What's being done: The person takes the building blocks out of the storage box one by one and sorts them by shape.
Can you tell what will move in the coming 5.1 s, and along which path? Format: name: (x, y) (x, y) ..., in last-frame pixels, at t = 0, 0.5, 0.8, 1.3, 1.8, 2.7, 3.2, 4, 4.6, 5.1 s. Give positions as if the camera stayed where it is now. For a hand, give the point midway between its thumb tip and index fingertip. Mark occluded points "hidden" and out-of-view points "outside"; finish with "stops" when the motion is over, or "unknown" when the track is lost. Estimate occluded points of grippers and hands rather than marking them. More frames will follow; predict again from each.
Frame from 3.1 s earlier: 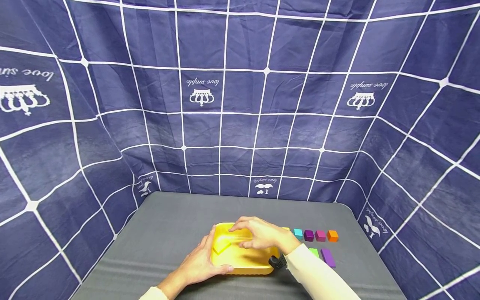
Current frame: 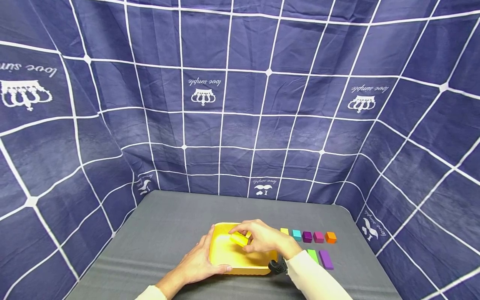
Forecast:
yellow rectangular block: (240, 239) (248, 240) (255, 239) (267, 238) (279, 238) (309, 242) (323, 247) (337, 256) stops
right hand: (233, 246) (242, 245) (248, 245) (260, 244) (272, 243) (304, 245) (317, 251) (333, 260) (333, 262) (332, 256)

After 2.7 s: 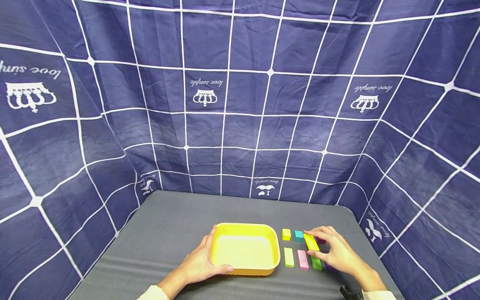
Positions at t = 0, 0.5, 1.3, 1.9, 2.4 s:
yellow rectangular block: (311, 243) (325, 248) (340, 257) stops
right hand: (306, 246) (320, 252) (335, 262) (336, 263) (335, 257)

